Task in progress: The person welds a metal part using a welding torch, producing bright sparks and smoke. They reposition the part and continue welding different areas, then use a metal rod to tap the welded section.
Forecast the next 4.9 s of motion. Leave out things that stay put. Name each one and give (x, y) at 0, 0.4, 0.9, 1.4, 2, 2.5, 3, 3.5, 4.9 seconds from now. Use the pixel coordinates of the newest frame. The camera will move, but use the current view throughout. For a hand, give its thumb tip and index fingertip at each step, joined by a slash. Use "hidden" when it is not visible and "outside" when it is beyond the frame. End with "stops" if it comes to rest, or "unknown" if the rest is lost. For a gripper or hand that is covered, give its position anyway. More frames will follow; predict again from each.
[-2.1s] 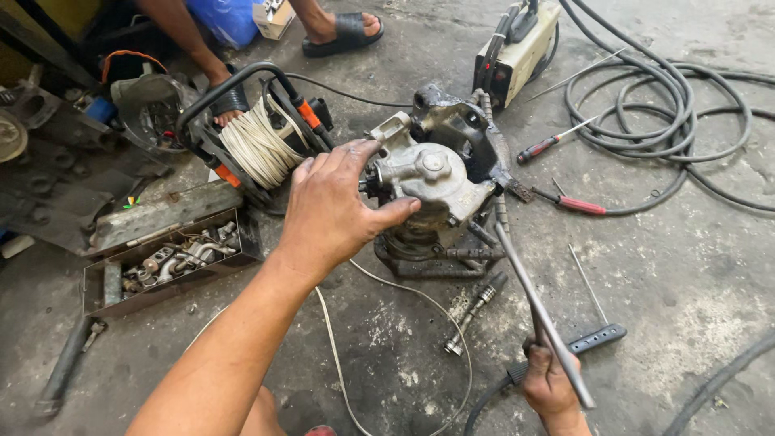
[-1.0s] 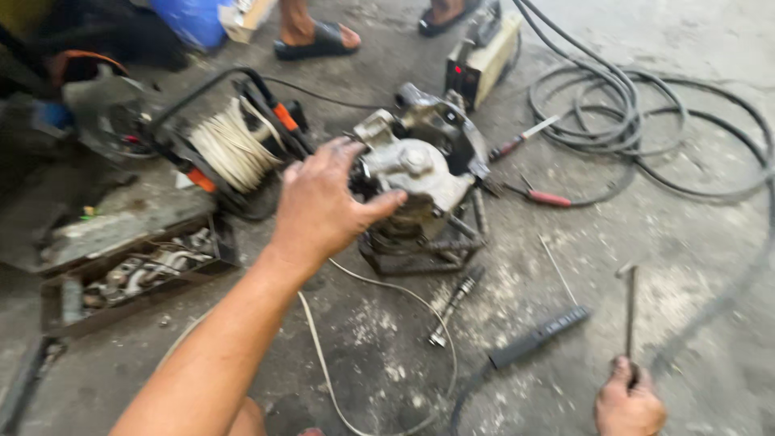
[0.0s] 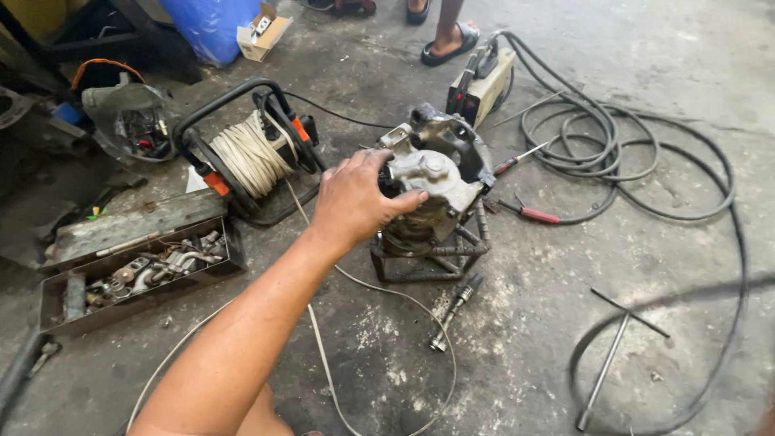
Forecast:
black welding electrode holder with rod: (652, 282) (739, 236) (587, 326) (538, 312) (529, 320) (531, 317) (547, 316) (552, 326) (543, 322)
right hand: (714, 260)/(716, 265) (675, 245)/(690, 233) (566, 352)/(589, 324) (537, 341)/(555, 315) (531, 349)/(547, 326) (531, 346)/(552, 324) (561, 359)/(582, 328) (570, 364)/(591, 339) (563, 351)/(579, 321)

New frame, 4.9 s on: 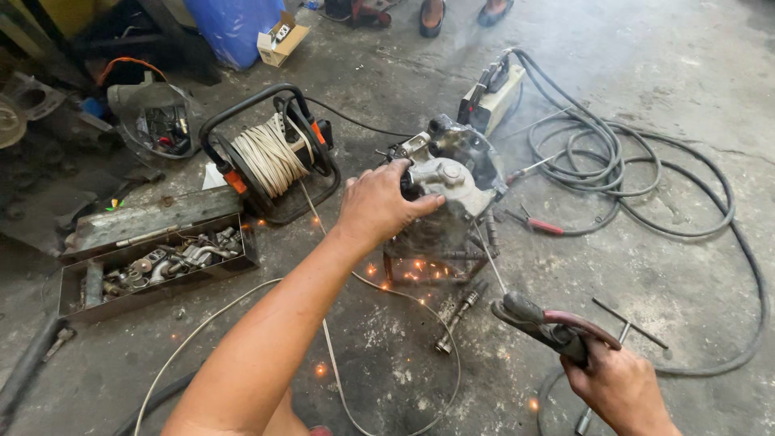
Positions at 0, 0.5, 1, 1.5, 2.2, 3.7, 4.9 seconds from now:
right hand: (564, 357)/(580, 329) (561, 361)/(574, 331) (558, 357)/(574, 335) (559, 355)/(572, 331) (561, 358)/(573, 328) (558, 352)/(559, 324) (550, 351)/(551, 327)

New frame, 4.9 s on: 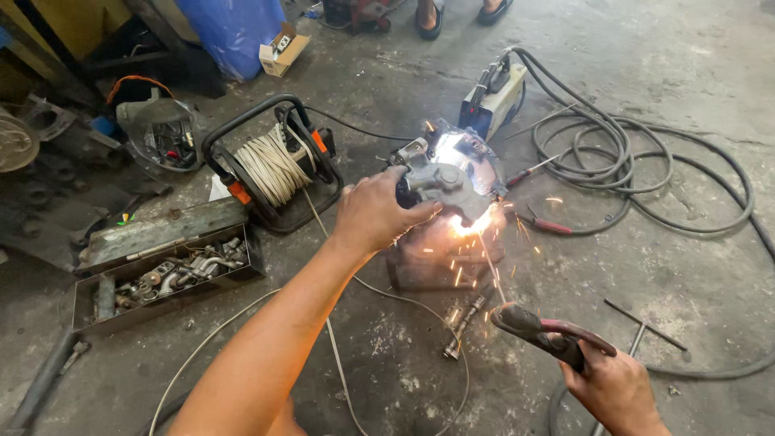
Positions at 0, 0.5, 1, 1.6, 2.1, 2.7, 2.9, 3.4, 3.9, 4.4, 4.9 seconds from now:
black welding electrode holder with rod: (546, 337) (546, 338) (547, 340) (545, 343) (542, 339) (548, 335) (605, 335) (532, 353) (523, 357) (497, 366) (497, 363)
left hand: (438, 212)/(401, 173) (438, 211)/(415, 168) (439, 210)/(404, 173) (438, 211)/(399, 170) (437, 211)/(400, 171) (437, 212)/(400, 171) (437, 212)/(399, 171) (423, 211)/(386, 170) (427, 216)/(380, 172) (395, 201)/(366, 164) (399, 202)/(368, 163)
right hand: (562, 355)/(562, 331) (568, 359)/(565, 334) (565, 355)/(559, 331) (562, 366)/(569, 338) (560, 360)/(569, 339) (555, 363)/(568, 335) (566, 358)/(574, 358) (502, 352)/(520, 340) (493, 354)/(506, 350) (478, 367)/(498, 349) (491, 373)/(507, 351)

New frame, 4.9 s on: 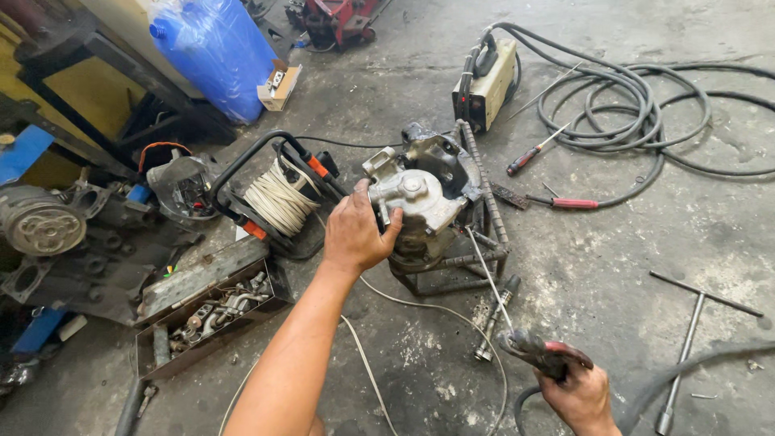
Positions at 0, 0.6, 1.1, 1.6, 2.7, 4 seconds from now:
right hand: (538, 368)/(550, 343) (536, 363)/(542, 343) (539, 358)/(538, 348) (536, 366)/(541, 340) (531, 358)/(542, 338) (529, 354)/(541, 331)

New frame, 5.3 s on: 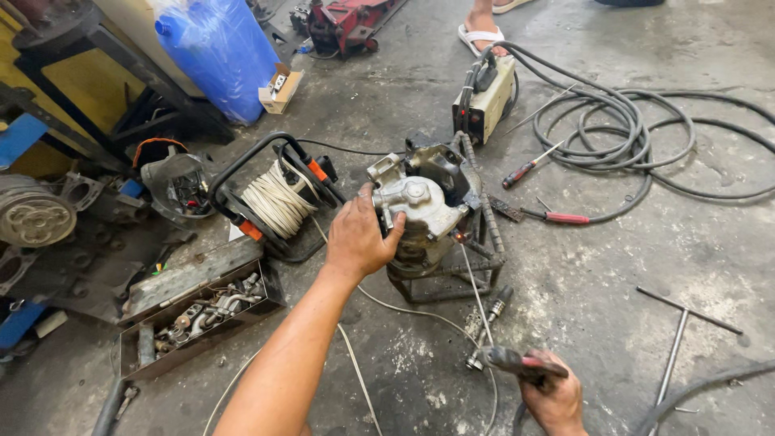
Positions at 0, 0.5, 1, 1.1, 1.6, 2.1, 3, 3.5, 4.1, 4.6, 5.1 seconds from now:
black welding electrode holder with rod: (523, 366) (529, 362) (532, 360) (529, 360) (524, 364) (510, 359) (509, 357) (508, 356) (509, 357) (503, 354) (503, 352)
right hand: (516, 368)/(528, 353) (518, 360)/(511, 348) (514, 353)/(517, 343) (512, 353)/(516, 344) (513, 361)/(521, 352) (510, 362)/(518, 348) (509, 357)/(514, 342) (511, 356)/(514, 345) (507, 362)/(513, 348) (512, 354)/(510, 347) (511, 349)/(509, 343)

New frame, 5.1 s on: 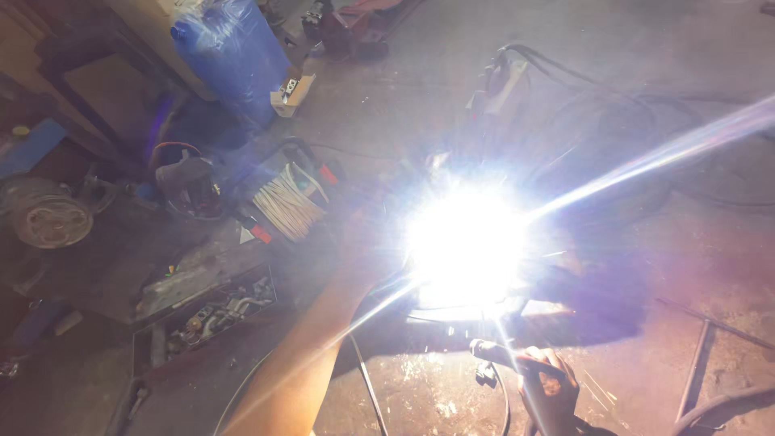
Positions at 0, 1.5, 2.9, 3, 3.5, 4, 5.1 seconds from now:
metal T-handle socket wrench: (693, 372) (693, 372) (686, 383) (697, 383) outside (547, 334) (523, 307)
black welding electrode holder with rod: (515, 361) (638, 356) (643, 376) stops
left hand: (409, 228)/(388, 185) (433, 218)/(392, 185) (432, 217)/(391, 183) (432, 218)/(391, 183) (427, 224)/(387, 188) (419, 225)/(380, 189) (426, 229)/(384, 192)
right hand: (523, 358)/(521, 352) (624, 329)/(606, 347) (646, 404)/(701, 395) (655, 406)/(710, 403) outside (562, 361)/(550, 373) (539, 343)/(539, 355)

